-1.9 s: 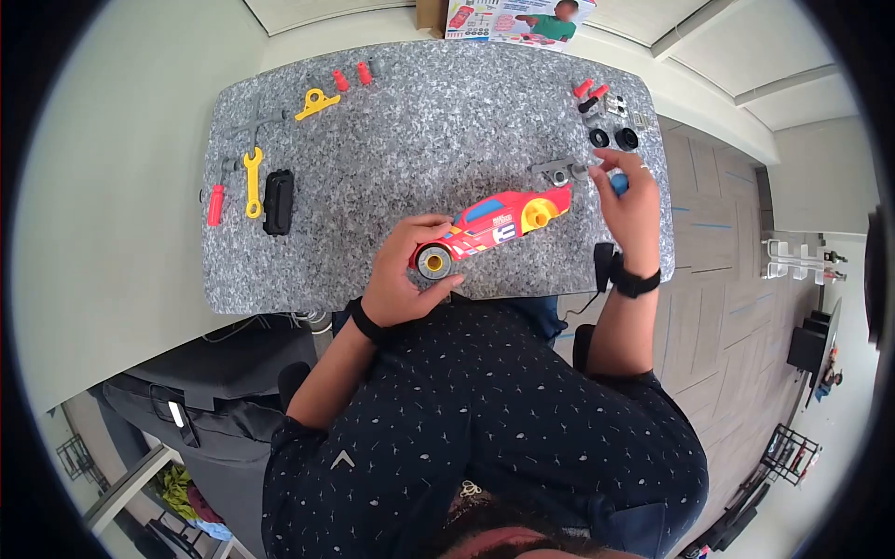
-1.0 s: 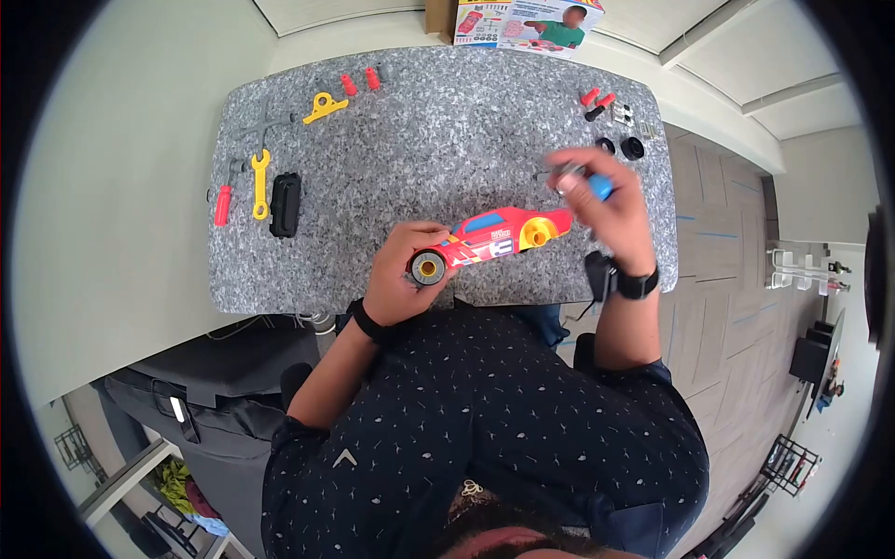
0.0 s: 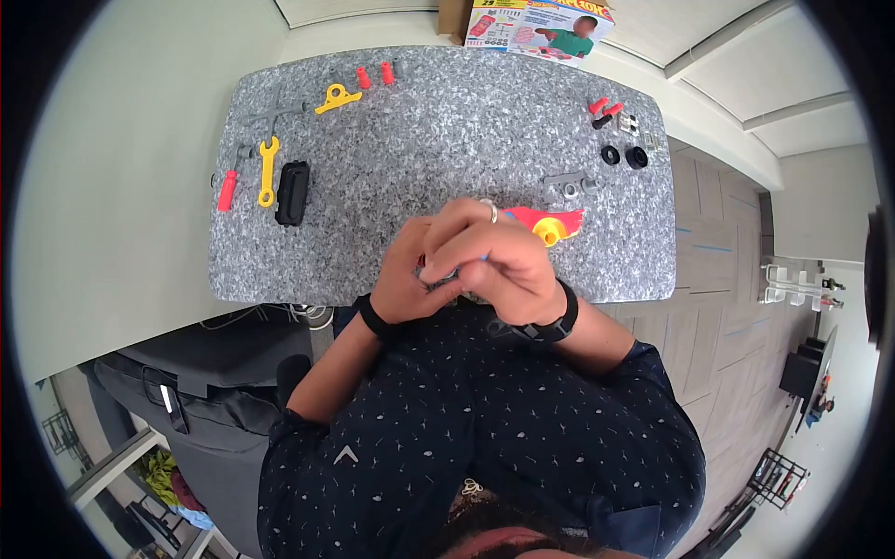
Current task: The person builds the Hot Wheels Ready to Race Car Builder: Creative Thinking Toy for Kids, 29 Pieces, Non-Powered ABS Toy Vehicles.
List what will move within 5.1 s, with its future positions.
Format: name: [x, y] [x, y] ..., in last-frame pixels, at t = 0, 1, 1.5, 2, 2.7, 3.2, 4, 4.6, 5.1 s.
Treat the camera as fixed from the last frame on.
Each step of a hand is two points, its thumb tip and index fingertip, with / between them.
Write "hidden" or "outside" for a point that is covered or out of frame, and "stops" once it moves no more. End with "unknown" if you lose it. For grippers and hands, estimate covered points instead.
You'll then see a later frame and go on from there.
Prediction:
red and yellow toy car: [512, 228] [495, 240] [493, 234] [494, 235] [497, 232] [496, 232] [503, 229] [468, 225] [455, 237]
blue-handled screwdriver: [468, 263] [438, 248] [438, 246] [444, 252] [452, 248] [463, 256] [618, 201] [556, 231] [645, 178]
gray screw: hidden hidden hidden hidden hidden hidden [441, 258] [407, 257] [381, 257]
left hand: [470, 282]/[456, 239] [445, 269]/[457, 252] [452, 274]/[459, 244] [453, 277]/[456, 241] [458, 278]/[457, 240] [459, 279]/[461, 242] [452, 271]/[467, 241] [451, 264]/[466, 208] [483, 254]/[494, 206]
right hand: [468, 282]/[428, 275] [439, 274]/[435, 249] [451, 266]/[430, 259] [444, 279]/[437, 256] [455, 275]/[432, 259] [453, 276]/[435, 239] [600, 192]/[607, 161] [526, 239]/[532, 215] [621, 168]/[642, 148]

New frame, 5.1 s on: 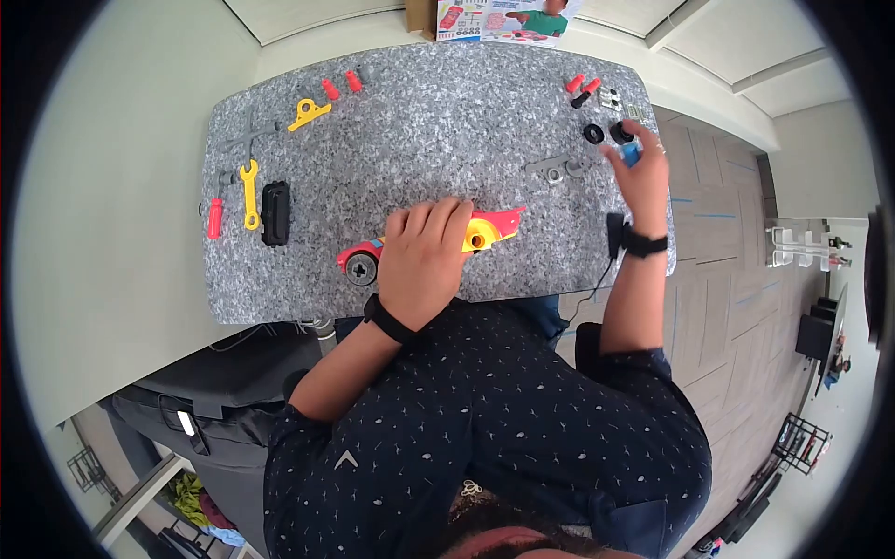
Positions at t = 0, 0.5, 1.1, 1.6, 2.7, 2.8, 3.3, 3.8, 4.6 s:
blue-handled screwdriver: [631, 154] [639, 130] [522, 252] [623, 145] [503, 232] [506, 236] [506, 245] [598, 135] [528, 230]
wide black toy wheel: [621, 131] [622, 119] [472, 237] [474, 237] [464, 244] stops
black ring-shaped wheel rim: [593, 133] [593, 133] [593, 133] [593, 134] [474, 245] stops
black screw: [580, 99] [580, 99] [580, 99] [580, 99] [580, 99] [580, 99] [580, 99] [580, 99] [476, 244]
left hand: [466, 254]/[469, 204] [463, 253]/[465, 204] [454, 250]/[456, 185] [491, 264]/[459, 186] [481, 267]/[466, 200] [480, 266]/[466, 198] [472, 262]/[468, 207] [492, 267]/[469, 211] [491, 268]/[468, 212]
right hand: [603, 146]/[624, 123] [611, 127]/[623, 101] [479, 273]/[488, 226] [596, 144]/[609, 126] [482, 247]/[480, 226] [481, 254]/[479, 231] [469, 266]/[480, 224] [575, 137]/[579, 108] [493, 249]/[483, 245]

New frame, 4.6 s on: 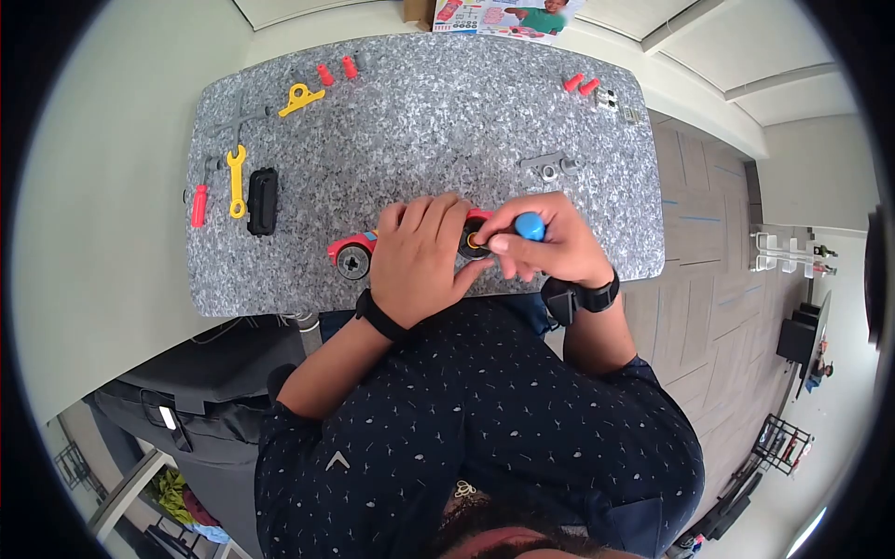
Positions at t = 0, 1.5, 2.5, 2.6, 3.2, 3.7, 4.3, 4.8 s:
blue-handled screwdriver: [529, 226] [503, 223] [502, 225] [506, 228] [502, 225] [503, 228] [499, 230] [502, 222]
left hand: [486, 263]/[466, 206] [487, 245]/[475, 229] [482, 245]/[483, 222] stops
right hand: [493, 244]/[482, 241] [517, 232]/[483, 203] [491, 267]/[493, 200] [493, 257]/[496, 199] [490, 253]/[495, 204] [483, 267]/[490, 212] [480, 262]/[480, 226] [475, 248]/[483, 209]

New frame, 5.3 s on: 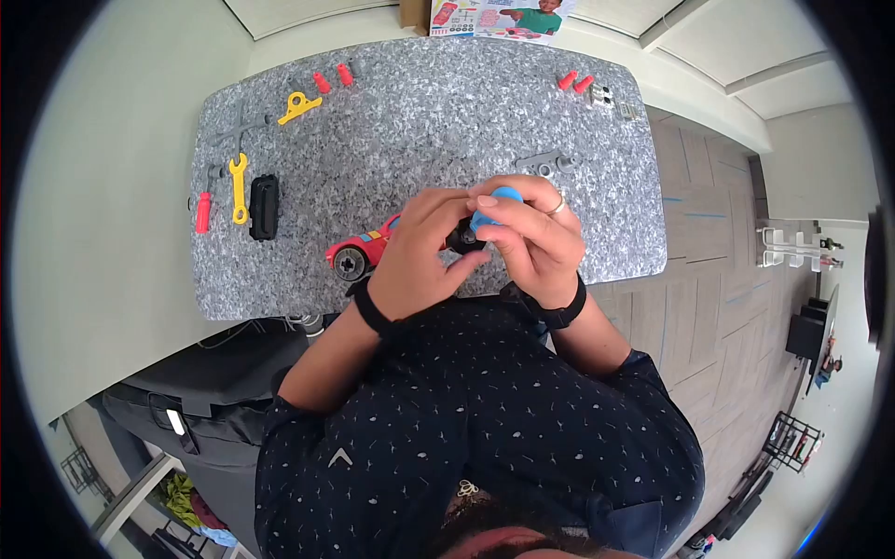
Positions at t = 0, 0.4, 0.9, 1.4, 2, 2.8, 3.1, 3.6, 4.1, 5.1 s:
red and yellow toy car: [406, 235] [427, 231] [403, 160] [334, 189] [344, 185] [342, 185] [346, 187] [361, 188] [347, 189] [362, 192]
blue-handled screwdriver: [492, 211] [487, 207] [584, 179] [538, 188] [518, 210] [494, 220] [472, 227] [472, 224] [554, 212] [469, 216]
wide black toy wheel: [466, 238] [464, 234] [376, 174] [323, 137] [342, 126] [324, 131] [322, 130] [340, 131] [321, 136] [343, 141]
gray bumper piece: [540, 164] [540, 164] [540, 164] [524, 184] [502, 213] [458, 240] [432, 241] [433, 231] [484, 244] [429, 231]
left hand: [479, 254]/[477, 207] [415, 259]/[411, 207] [394, 218]/[363, 175] [323, 215]/[332, 190] [351, 213]/[340, 182] [359, 215]/[343, 184] [361, 212]/[345, 183] [374, 215]/[357, 185] [357, 212]/[345, 187] [378, 217]/[364, 190]
right hand: [473, 232]/[473, 201] [466, 231]/[460, 202] [559, 172]/[570, 155] [525, 196]/[530, 176] [511, 230]/[512, 206] [460, 242]/[472, 220] [432, 246]/[450, 221] [434, 235]/[454, 205] [527, 217]/[532, 192] [424, 232]/[460, 202]

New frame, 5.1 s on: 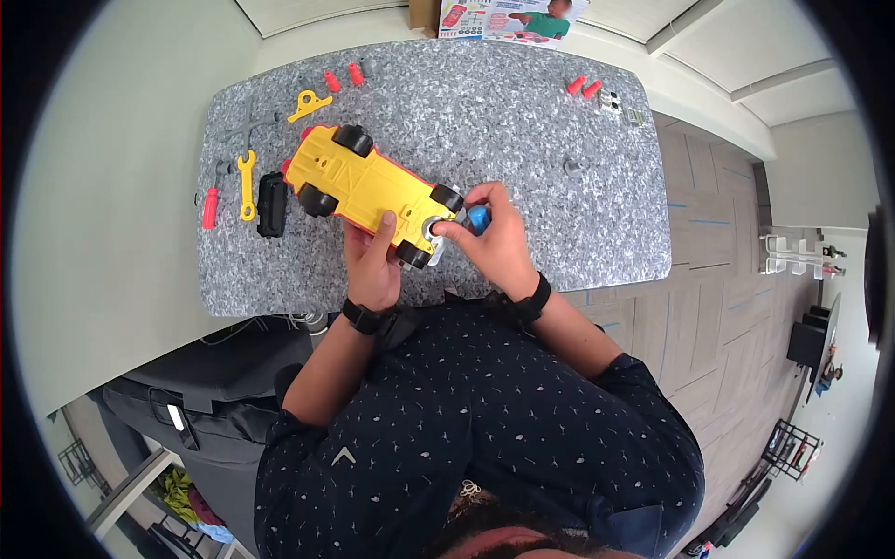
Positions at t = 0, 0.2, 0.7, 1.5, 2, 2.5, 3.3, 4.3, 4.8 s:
red and yellow toy car: [372, 191] [378, 191] [372, 190] [371, 189] [350, 188] [364, 187] [379, 187] [425, 174] [441, 146]
blue-handled screwdriver: [478, 218] [509, 207] [571, 187] [476, 243] [455, 269] [464, 221] [467, 230] [482, 242] [475, 238]
wide black toy wheel: [354, 140] [357, 134] [349, 134] [355, 134] [328, 140] [350, 141] [369, 140] [449, 135] [484, 123]
gray bumper piece: [438, 232] [448, 236] [441, 232] [444, 242] [421, 266] [429, 231] [431, 240] [441, 251] [437, 229]
gray screw: [571, 165] [571, 165] [569, 163] [451, 235] hidden hidden hidden hidden hidden
left hand: [387, 217]/[374, 190] [387, 214]/[372, 188] [377, 211]/[370, 187] [392, 213]/[368, 187] [364, 206]/[352, 188] [382, 216]/[361, 189] [423, 242]/[384, 193] [440, 237]/[402, 177] [431, 228]/[398, 161]
right hand: [433, 233]/[470, 203] [465, 214]/[473, 201] [559, 183]/[569, 158] [455, 251]/[457, 236] [445, 280]/[434, 261] [427, 237]/[447, 222] [431, 237]/[456, 201] [450, 241]/[467, 227] [445, 240]/[455, 220]

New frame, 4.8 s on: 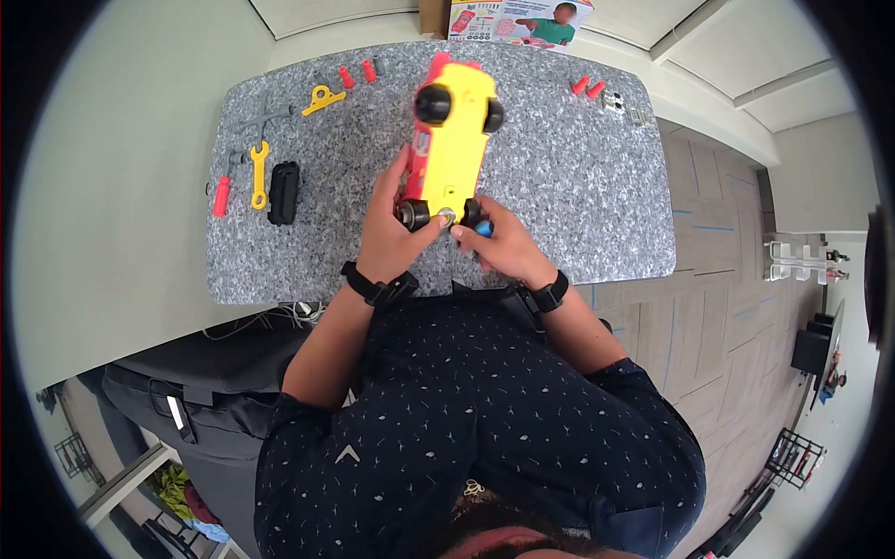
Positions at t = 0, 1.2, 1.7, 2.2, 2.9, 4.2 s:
red and yellow toy car: [450, 140] [471, 167] [457, 135] stops
blue-handled screwdriver: [482, 229] [559, 174] [550, 171] [546, 164] [524, 177] [524, 177]
silver toy engine: [613, 101] [613, 101] [613, 101] [613, 101] [613, 101] [504, 122]
left hand: [440, 215]/[410, 149] [430, 199]/[474, 184] [397, 175]/[437, 148] [374, 193]/[364, 157] [389, 188]/[378, 145] [478, 167]/[474, 107]
right hand: [454, 229]/[464, 211] [535, 164]/[536, 156] [547, 149]/[550, 132] [541, 141]/[545, 131] [535, 145]/[524, 129] [512, 142]/[498, 108]

